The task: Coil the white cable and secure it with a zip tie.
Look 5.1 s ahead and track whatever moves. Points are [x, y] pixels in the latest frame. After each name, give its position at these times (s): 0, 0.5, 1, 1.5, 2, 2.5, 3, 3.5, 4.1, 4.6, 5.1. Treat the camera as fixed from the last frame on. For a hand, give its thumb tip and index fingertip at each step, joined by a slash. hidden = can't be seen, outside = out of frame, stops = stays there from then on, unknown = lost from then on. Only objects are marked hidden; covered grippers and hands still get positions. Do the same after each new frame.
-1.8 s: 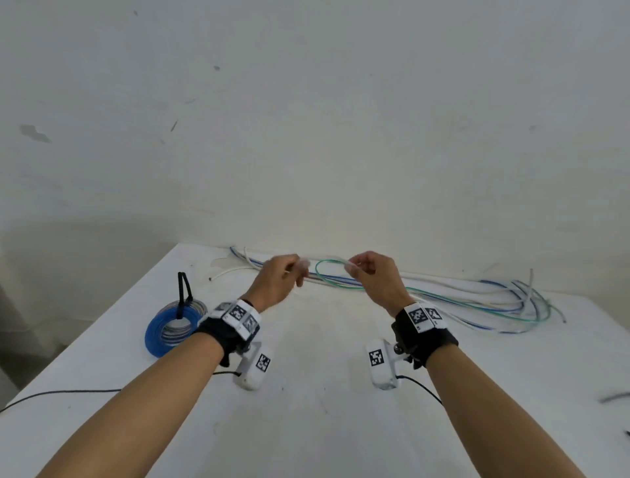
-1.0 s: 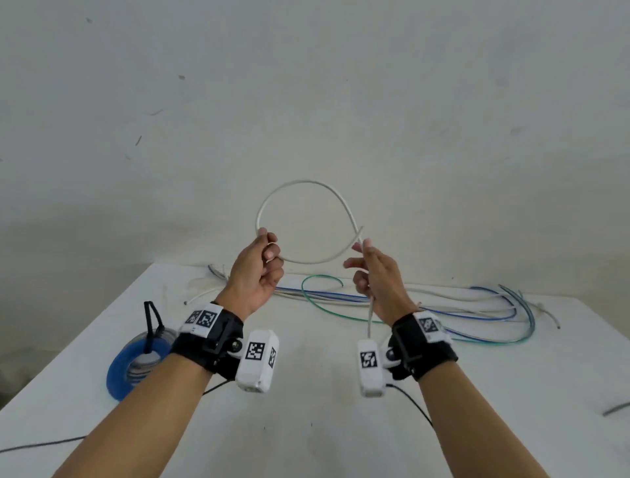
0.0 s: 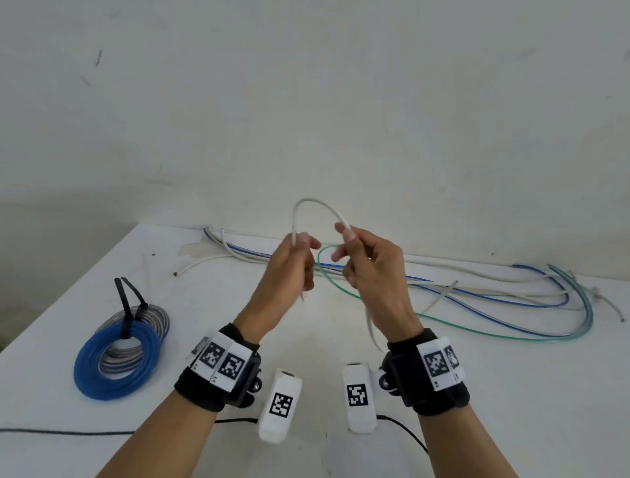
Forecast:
white cable: [345, 225] [267, 304] [295, 320] [272, 268] [314, 265] [323, 253] [269, 243] [326, 254] [288, 242] [262, 226] [319, 258]
green cable: [487, 334] [487, 334] [487, 334] [487, 334] [487, 334] [487, 334] [487, 334] [487, 334] [569, 435] [357, 410] [357, 410]
left hand: [300, 229]/[319, 249] [225, 220]/[238, 207] [277, 211]/[293, 233] [260, 217]/[282, 217] [297, 225]/[313, 259] [310, 233]/[313, 271] [254, 202]/[261, 219] [313, 226]/[303, 258] [275, 211]/[296, 239] [238, 195]/[250, 209] [309, 232]/[303, 263]
right hand: [350, 230]/[335, 228] [317, 326]/[303, 337] [285, 280]/[277, 296] [290, 304]/[291, 326] [350, 254]/[355, 280] [337, 250]/[324, 271] [283, 278]/[266, 259] [350, 259]/[388, 276] [304, 267]/[285, 249] [303, 274]/[299, 288] [338, 276]/[374, 293]

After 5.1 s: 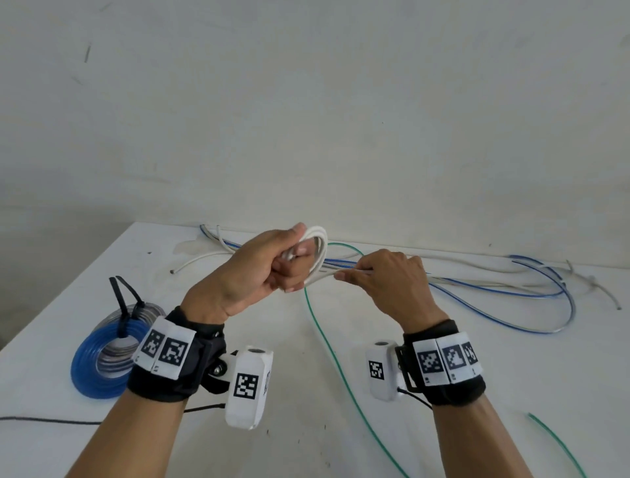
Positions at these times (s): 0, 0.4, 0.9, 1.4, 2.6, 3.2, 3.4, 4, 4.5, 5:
white cable: [313, 251] [318, 233] [292, 231] [308, 272] [315, 254] [314, 250] [313, 257] [325, 251] [324, 258] [313, 261]
left hand: [302, 226]/[296, 257] [314, 225]/[309, 258] [306, 214]/[314, 249] [305, 221]/[301, 270] [297, 213]/[304, 216] [297, 214]/[307, 231] [295, 195]/[312, 230] [298, 216]/[311, 222] [295, 217]/[315, 231] [294, 210]/[290, 241]
right hand: [333, 270]/[369, 286] [347, 239]/[326, 248] [301, 254]/[299, 236] [316, 252]/[310, 225] [329, 242]/[326, 220] [338, 232]/[332, 219] [337, 240]/[324, 224] [339, 228]/[335, 211] [335, 233]/[333, 221] [330, 239]/[331, 235]

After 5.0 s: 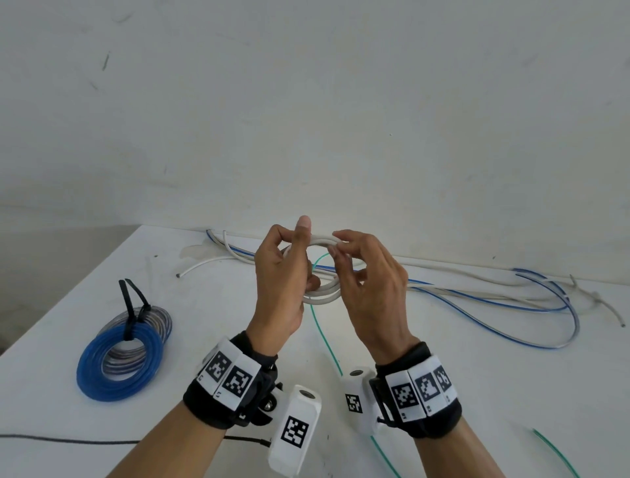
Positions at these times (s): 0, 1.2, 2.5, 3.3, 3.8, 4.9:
white cable: [321, 270] [341, 269] [507, 385] [398, 315] [242, 281] [197, 303]
black zip tie: hidden hidden outside [445, 293] [244, 262] [194, 279]
left hand: [303, 219]/[299, 250] [322, 227]/[312, 253] [516, 335]/[498, 353] [396, 265]/[384, 289] [224, 236]/[222, 260] [187, 259]/[195, 271]
right hand: [338, 248]/[340, 244] [355, 243]/[355, 241] outside [458, 261]/[455, 267] [258, 240]/[265, 222] [214, 272]/[190, 267]

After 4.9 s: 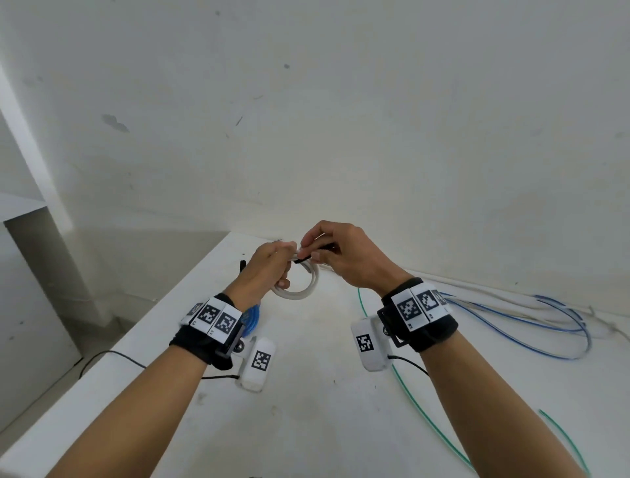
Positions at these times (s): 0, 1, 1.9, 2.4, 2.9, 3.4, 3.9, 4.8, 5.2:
white cable: [297, 277] [259, 305] [296, 281] [334, 262] [338, 258] [349, 270] [359, 282] [378, 297] [384, 298]
black zip tie: [307, 256] [280, 269] [310, 255] [338, 250] [339, 251] [354, 267] [365, 275] [390, 274] [395, 274]
left hand: [295, 247]/[298, 256] [253, 255]/[269, 251] [301, 227]/[314, 233] [328, 228]/[343, 233] [331, 237]/[345, 240] [349, 255]/[356, 264] [360, 265]/[368, 277] [384, 279]/[380, 293] [390, 280]/[387, 294]
right hand: [318, 254]/[307, 248] [287, 263]/[292, 267] [324, 237]/[325, 244] [347, 242]/[343, 246] [347, 250]/[344, 249] [359, 262]/[362, 262] [374, 260]/[372, 261] [403, 257]/[401, 258] [408, 256]/[407, 257]

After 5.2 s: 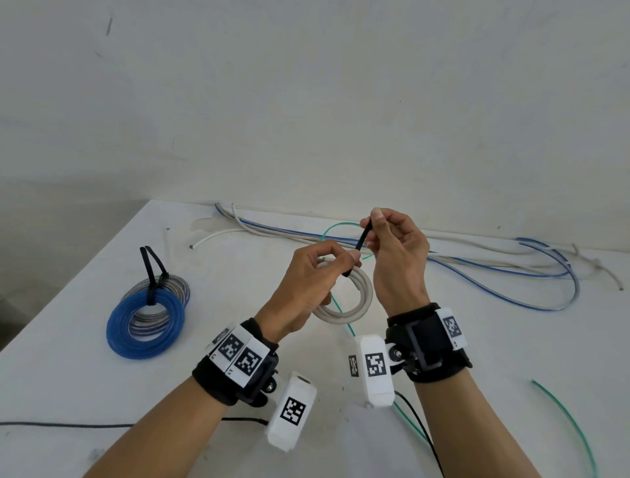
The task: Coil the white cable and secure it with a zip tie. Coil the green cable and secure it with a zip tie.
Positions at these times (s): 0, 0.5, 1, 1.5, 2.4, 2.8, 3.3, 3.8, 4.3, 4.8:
white cable: [343, 294] [330, 277] [251, 273] [139, 334] [150, 328] [139, 318] stops
green cable: [411, 424] [411, 424] [411, 424] [411, 424] [411, 424] [411, 424] [560, 403] [267, 211] [260, 200] [290, 226]
black zip tie: [359, 245] [348, 231] [250, 228] [149, 295] [164, 279] stops
left hand: [353, 251]/[351, 270] [319, 222]/[344, 255] [255, 268]/[253, 254] [131, 321]/[132, 312] [135, 344]/[134, 301] [246, 289]/[238, 277] [292, 274]/[288, 256] [169, 188]/[177, 217] [218, 202]/[233, 197] [266, 219]/[267, 214]
right hand: [377, 215]/[375, 217] [376, 189]/[374, 195] [244, 182]/[258, 186] [152, 327]/[181, 310] [171, 327]/[195, 309] [271, 283]/[291, 268] [311, 277]/[302, 285] [303, 214]/[305, 195] [270, 213]/[272, 203] [297, 225]/[287, 222]

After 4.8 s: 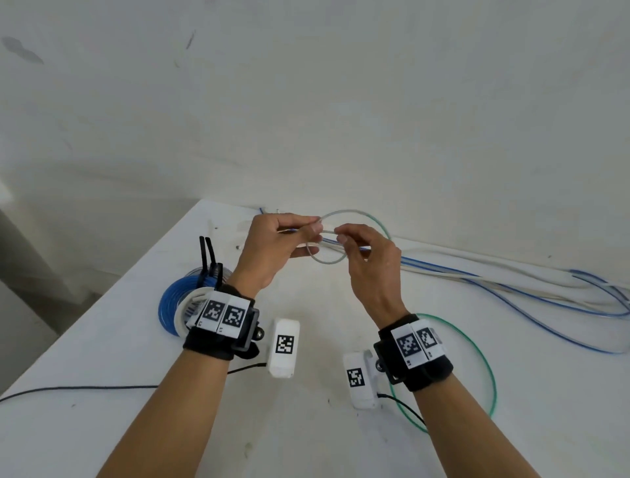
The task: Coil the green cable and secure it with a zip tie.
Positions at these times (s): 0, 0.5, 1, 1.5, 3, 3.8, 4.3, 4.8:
green cable: [346, 237] [339, 257] [348, 229] [350, 230] [347, 215] [343, 252] [353, 213] [346, 257]
left hand: [317, 227]/[318, 223] [330, 257]/[333, 248] [334, 228]/[336, 222] [334, 228]/[339, 224] [325, 208]/[329, 206] [336, 247]/[334, 239] [331, 207]/[334, 206] [350, 215]/[348, 246]
right hand: [346, 236]/[337, 232] [348, 239]/[346, 232] [369, 224]/[363, 222] [369, 222]/[369, 222] [376, 219]/[374, 207] [360, 242]/[356, 235] [371, 221]/[373, 212] [354, 241]/[349, 235]

